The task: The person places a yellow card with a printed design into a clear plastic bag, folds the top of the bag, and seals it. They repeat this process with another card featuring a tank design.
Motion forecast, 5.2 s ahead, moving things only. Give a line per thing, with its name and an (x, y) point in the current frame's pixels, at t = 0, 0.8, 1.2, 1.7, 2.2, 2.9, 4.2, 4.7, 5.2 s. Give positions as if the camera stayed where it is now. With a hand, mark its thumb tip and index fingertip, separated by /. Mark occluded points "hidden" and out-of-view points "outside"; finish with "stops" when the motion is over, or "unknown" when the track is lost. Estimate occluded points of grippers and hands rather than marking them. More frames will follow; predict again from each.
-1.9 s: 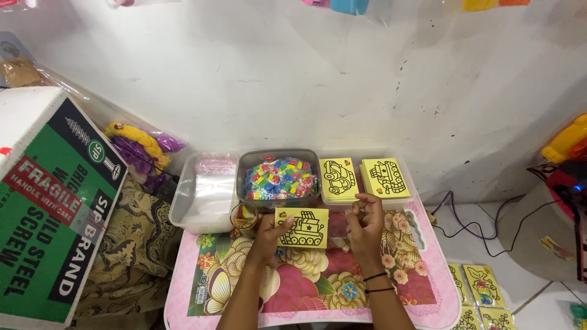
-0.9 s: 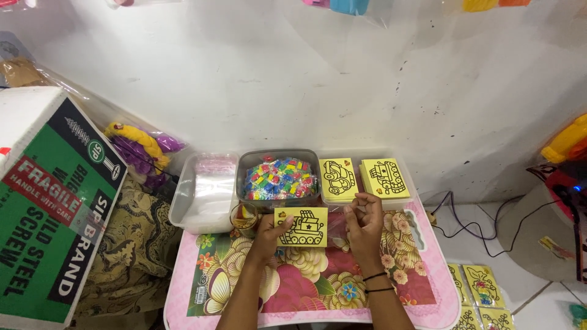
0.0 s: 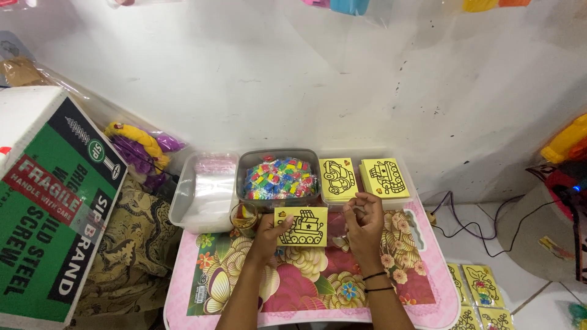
left hand: (286, 219)/(296, 215) (287, 220)/(297, 216) (287, 222)/(295, 214) (287, 219)/(297, 216) (286, 218)/(297, 215) (286, 220)/(297, 214) (287, 217)/(298, 219) (289, 219)/(297, 217) (269, 222)/(274, 218)
right hand: (347, 207)/(358, 195) (346, 207)/(355, 197) (347, 206)/(356, 197) (341, 208)/(355, 197) (345, 209)/(359, 195) (350, 212)/(361, 194) (350, 211)/(363, 196) (342, 206)/(342, 202) (251, 226)/(235, 214)

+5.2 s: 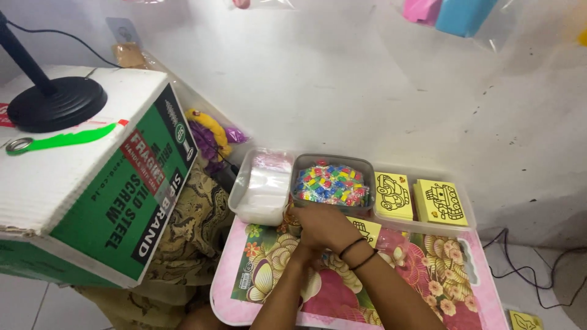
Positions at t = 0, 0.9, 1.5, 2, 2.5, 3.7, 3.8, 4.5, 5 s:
yellow tank card in clear plastic bag: (361, 233) (361, 235) (347, 245) stops
left hand: (321, 227)/(324, 225) (329, 230)/(329, 218) (339, 228)/(338, 209) (337, 227)/(342, 210) (336, 229)/(340, 211) (336, 229)/(341, 209) (335, 229)/(341, 208) (335, 229)/(341, 211) (336, 230)/(342, 215)
right hand: (309, 227)/(293, 213) (301, 226)/(292, 220) (308, 212)/(303, 209) (312, 207)/(308, 206) (309, 207)/(310, 210) (310, 207)/(305, 210) (310, 207)/(305, 209) (313, 210)/(307, 209) (308, 209)/(301, 208)

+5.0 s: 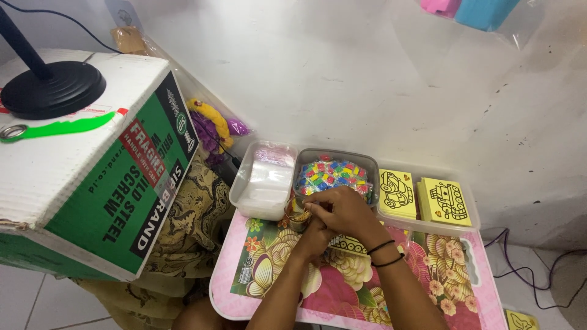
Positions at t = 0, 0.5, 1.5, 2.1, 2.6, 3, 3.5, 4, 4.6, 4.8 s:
thin wooden stick: (302, 204) (302, 207) (415, 237) (426, 247) (420, 244) (421, 244) (419, 242) (416, 242) stops
left hand: (338, 226)/(344, 211) (339, 227)/(342, 206) (348, 224)/(351, 233) (343, 225)/(352, 225) (342, 225)/(347, 221) (344, 224)/(351, 227) stops
right hand: (311, 204)/(304, 203) (312, 205)/(303, 200) (427, 231)/(424, 232) (433, 241)/(429, 244) (428, 241)/(426, 244) (430, 243)/(427, 248) (427, 245)/(426, 250) (426, 247)/(425, 252) (423, 247)/(423, 253) (421, 250)/(423, 255)

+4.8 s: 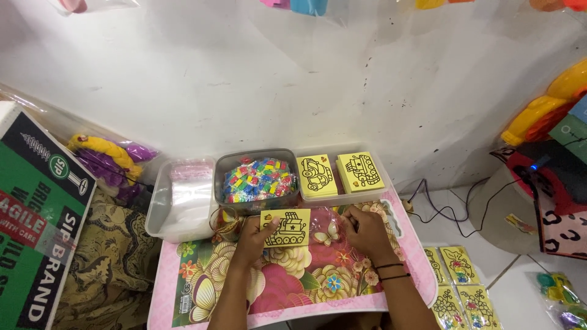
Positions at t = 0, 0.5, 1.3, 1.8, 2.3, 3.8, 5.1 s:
right hand: (344, 221)/(347, 225) (344, 221)/(347, 225) (343, 221)/(347, 225) (345, 221)/(346, 224) (344, 217)/(344, 218) (350, 210)/(344, 212) (349, 208)/(345, 214)

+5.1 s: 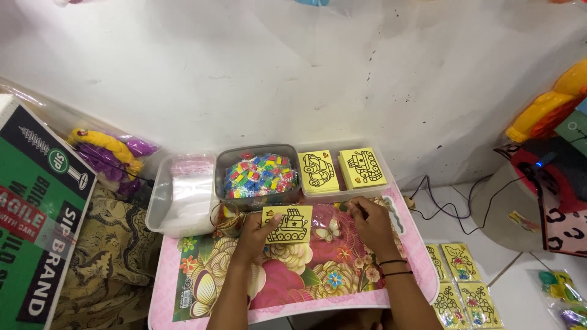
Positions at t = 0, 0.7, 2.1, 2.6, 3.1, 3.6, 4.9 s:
thin wooden stick: (342, 209) (343, 209) (342, 209) (342, 208) (346, 204) (344, 209) (328, 213)
left hand: (275, 217)/(285, 213) (274, 216)/(284, 213) (274, 217)/(284, 211) (274, 216)/(283, 211) (276, 216)/(282, 208) (275, 216)/(284, 210) (266, 209)/(277, 217)
right hand: (351, 204)/(347, 210) (347, 204)/(344, 209) (348, 202)/(346, 207) (348, 202)/(348, 206) (347, 207)/(351, 197) (351, 206)/(344, 206) (342, 218)/(345, 214)

